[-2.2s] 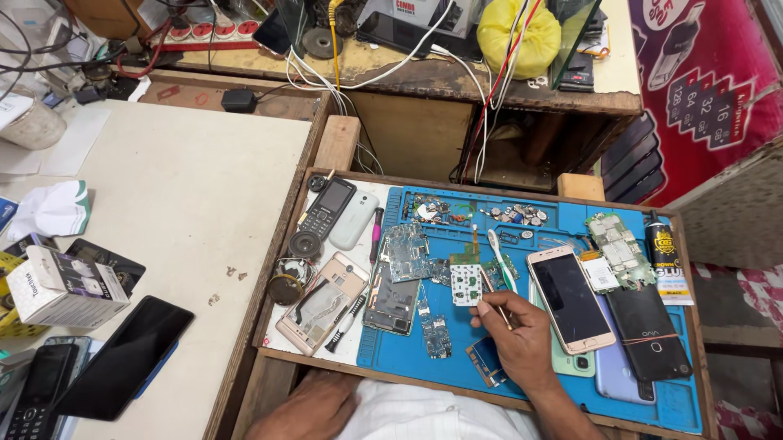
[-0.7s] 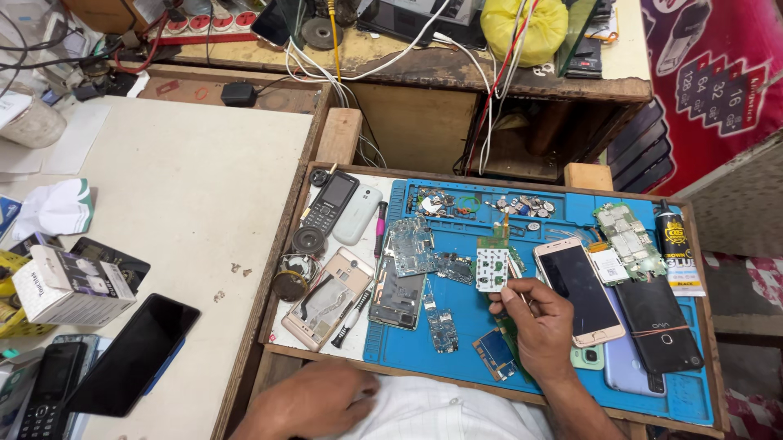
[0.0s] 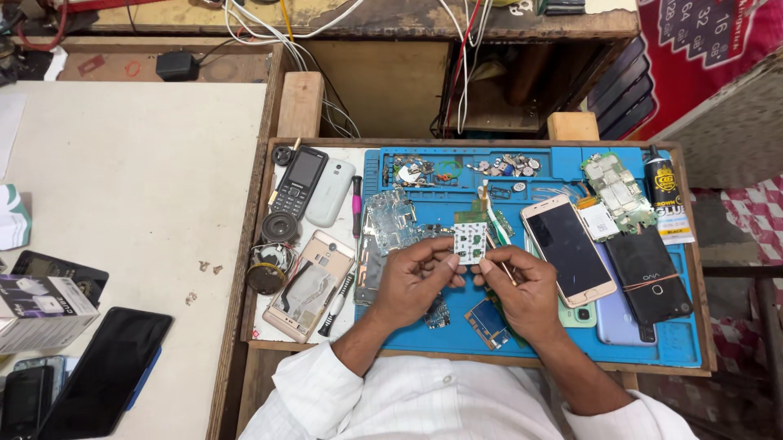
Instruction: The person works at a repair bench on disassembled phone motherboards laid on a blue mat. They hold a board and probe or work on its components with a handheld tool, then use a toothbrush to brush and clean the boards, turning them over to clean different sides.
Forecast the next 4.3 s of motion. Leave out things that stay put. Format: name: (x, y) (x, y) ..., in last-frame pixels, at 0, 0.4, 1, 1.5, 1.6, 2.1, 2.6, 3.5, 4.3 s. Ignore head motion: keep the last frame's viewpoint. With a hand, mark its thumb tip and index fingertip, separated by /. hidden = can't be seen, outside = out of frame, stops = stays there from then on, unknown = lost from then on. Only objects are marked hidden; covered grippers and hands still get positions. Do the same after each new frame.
green circuit board with white keypad: (471, 238) (488, 252) (518, 241) (523, 228) (527, 230) (458, 249) (440, 249) (449, 253) (468, 246)
metal tweezers: (500, 259) (517, 256) (549, 245) (555, 242) (560, 241) (515, 275) (494, 295) (509, 301) (531, 287)
left hand: (452, 265)/(459, 243) (479, 270)/(481, 267) (512, 258)/(512, 254) (516, 246)/(514, 243) (520, 249)/(518, 245) (445, 287)/(438, 277) (421, 293)/(417, 281) (428, 298)/(429, 285) (439, 288)/(449, 258)
right hand: (480, 266)/(475, 260) (506, 267)/(500, 257) (534, 253)/(528, 248) (541, 248)/(533, 242) (545, 250)/(537, 244) (485, 282)/(475, 270) (463, 305)/(453, 290) (475, 308)/(464, 292) (496, 303)/(484, 286)

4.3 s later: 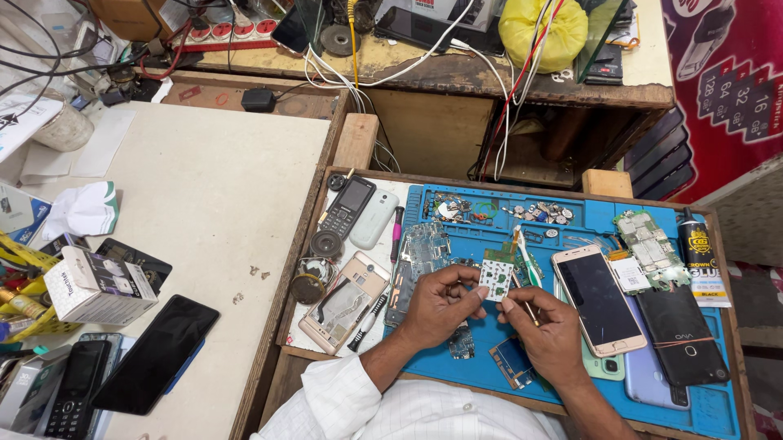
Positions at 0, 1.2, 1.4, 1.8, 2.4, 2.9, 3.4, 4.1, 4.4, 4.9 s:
green circuit board with white keypad: (495, 276) (448, 282) (440, 282) (423, 289) (405, 299) (398, 304) (398, 316) (394, 321) stops
metal tweezers: (525, 299) (480, 300) (471, 301) (453, 311) (434, 323) (426, 327) (424, 336) stops
left hand: (482, 292)/(487, 281) (433, 300)/(437, 292) (424, 299)/(427, 293) (404, 297)/(408, 297) (383, 308)/(389, 304) (378, 313)/(382, 311) (376, 321)/(382, 312) (376, 324)/(379, 319) stops
right hand: (508, 305)/(502, 298) (464, 308)/(462, 303) (456, 309)/(454, 303) (435, 317)/(433, 310) (414, 327)/(413, 320) (407, 332)/(406, 325) (406, 342)/(406, 335) (402, 346)/(402, 342) stops

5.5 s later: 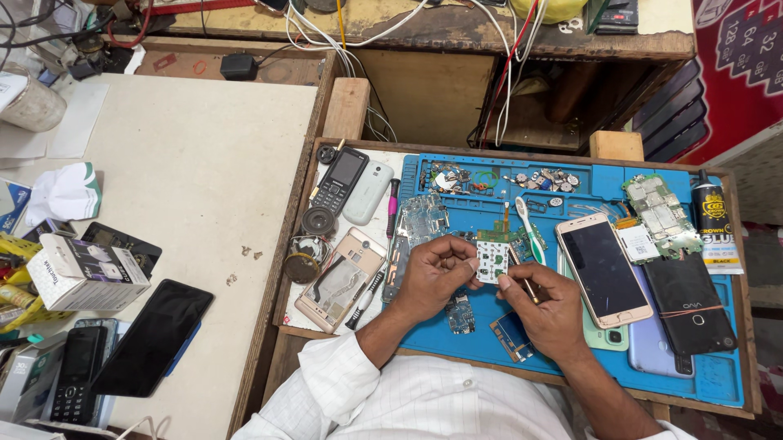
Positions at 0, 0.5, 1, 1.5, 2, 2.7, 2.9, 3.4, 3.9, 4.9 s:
green circuit board with white keypad: (493, 258) (494, 260) (495, 263) (492, 262) (476, 263) (468, 269) (467, 267) stops
metal tweezers: (524, 275) (524, 276) (526, 278) (524, 277) (507, 280) (498, 281) (498, 279) stops
left hand: (474, 264)/(477, 258) (474, 258)/(478, 255) (474, 263)/(478, 259) (474, 263)/(476, 257) (456, 263)/(459, 258) (450, 264)/(451, 262) stops
right hand: (504, 283)/(500, 279) (506, 285)/(502, 281) (508, 286)/(505, 284) (504, 285)/(502, 281) (488, 289)/(485, 285) (479, 293)/(480, 290) (478, 290)/(479, 288) stops

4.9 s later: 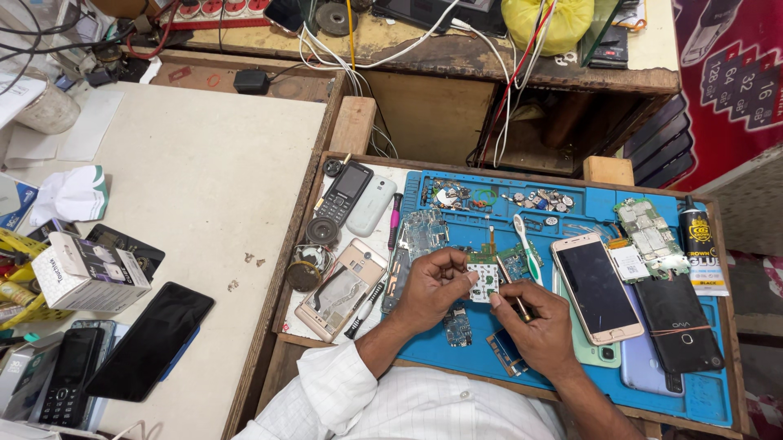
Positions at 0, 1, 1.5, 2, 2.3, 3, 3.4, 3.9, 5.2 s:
green circuit board with white keypad: (483, 277) (487, 275) (481, 280) (484, 302) (484, 307) (480, 294) (462, 268) (467, 286) (455, 282)
metal tweezers: (513, 288) (517, 290) (513, 293) (514, 272) (520, 269) (517, 267) (503, 268) (493, 286) (488, 298)
left hand: (473, 276)/(476, 270) (492, 314)/(478, 238) (490, 319)/(474, 246) (486, 345)/(483, 272) (485, 349)/(484, 275) (483, 334)/(475, 260) (476, 302)/(454, 240) (475, 326)/(459, 252) (461, 325)/(445, 248)
right hand: (495, 301)/(494, 298) (503, 295)/(498, 292) (501, 299)/(495, 298) (501, 300)/(500, 275) (498, 301)/(503, 267) (497, 298)/(498, 269) (491, 302)/(485, 278) (489, 309)/(481, 298) (477, 306)/(470, 309)

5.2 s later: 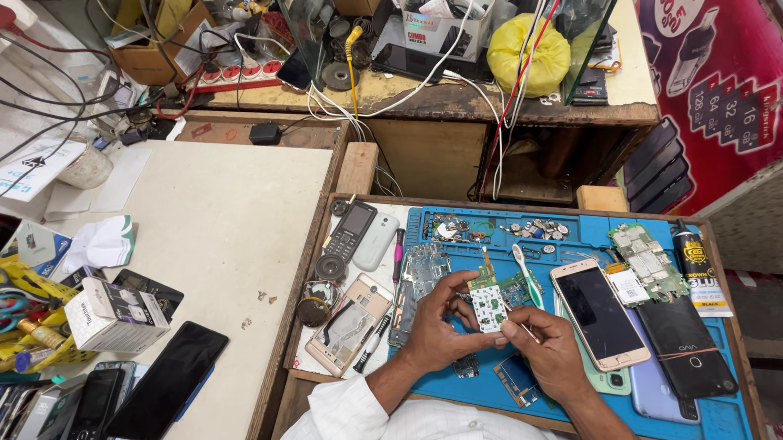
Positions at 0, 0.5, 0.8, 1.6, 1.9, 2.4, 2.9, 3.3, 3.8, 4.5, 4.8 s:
green circuit board with white keypad: (488, 304) (487, 304) (487, 302) (480, 300) (481, 300) (483, 297) (484, 302) (477, 321) (473, 330) stops
metal tweezers: (519, 318) (514, 315) (516, 319) (511, 320) (513, 320) (514, 317) (507, 311) (500, 311) (490, 311) (485, 307) (482, 306)
left hand: (499, 342)/(477, 273) (499, 342)/(476, 272) (487, 322)/(475, 270) (476, 309)/(472, 304) (475, 309)/(469, 309) (475, 310)/(474, 301) (474, 317)/(475, 309) (477, 347)/(494, 305) (474, 365)/(492, 327) (473, 357)/(489, 326) (465, 341)/(483, 316)
right hand: (510, 326)/(503, 330) (510, 326)/(501, 328) (509, 324)/(499, 327) (499, 327)/(490, 323) (498, 328)/(490, 323) (501, 324)/(492, 318) (503, 322)/(491, 324) (506, 333)/(489, 339) (502, 335)/(486, 345) (494, 336)/(483, 334) (492, 337)/(484, 340)

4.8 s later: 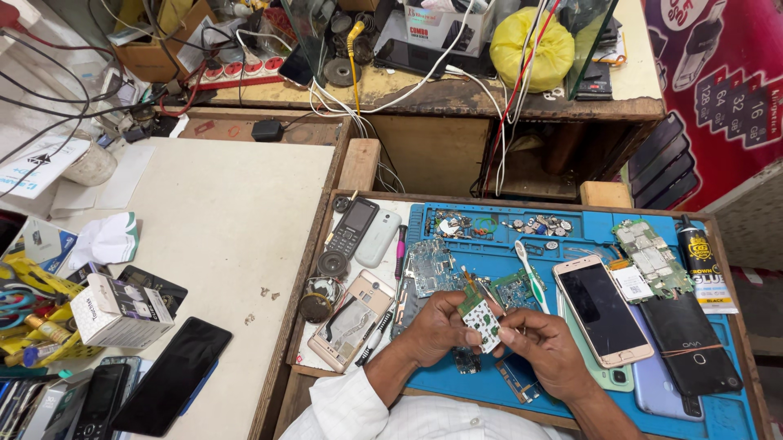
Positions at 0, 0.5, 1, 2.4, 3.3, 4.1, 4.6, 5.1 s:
green circuit board with white keypad: (482, 323) (487, 303) (489, 303) (491, 300) (489, 300) (492, 301) (491, 298) (486, 310)
metal tweezers: (494, 302) (509, 295) (512, 299) (517, 297) (516, 298) (519, 301) (520, 300) (511, 315)
left hand: (479, 336)/(495, 312) (485, 312)/(486, 299) (487, 316)/(497, 303) (485, 313)/(483, 267) (483, 318)/(480, 267) (483, 320)/(484, 268) (483, 319)/(482, 266) (469, 332)/(458, 271)
right hand: (505, 333)/(496, 336) (509, 327)/(502, 324) (503, 323)/(498, 321) (507, 321)/(504, 312) (506, 320)/(502, 314) (507, 320)/(504, 313) (508, 318)/(504, 311) (501, 333)/(499, 327)

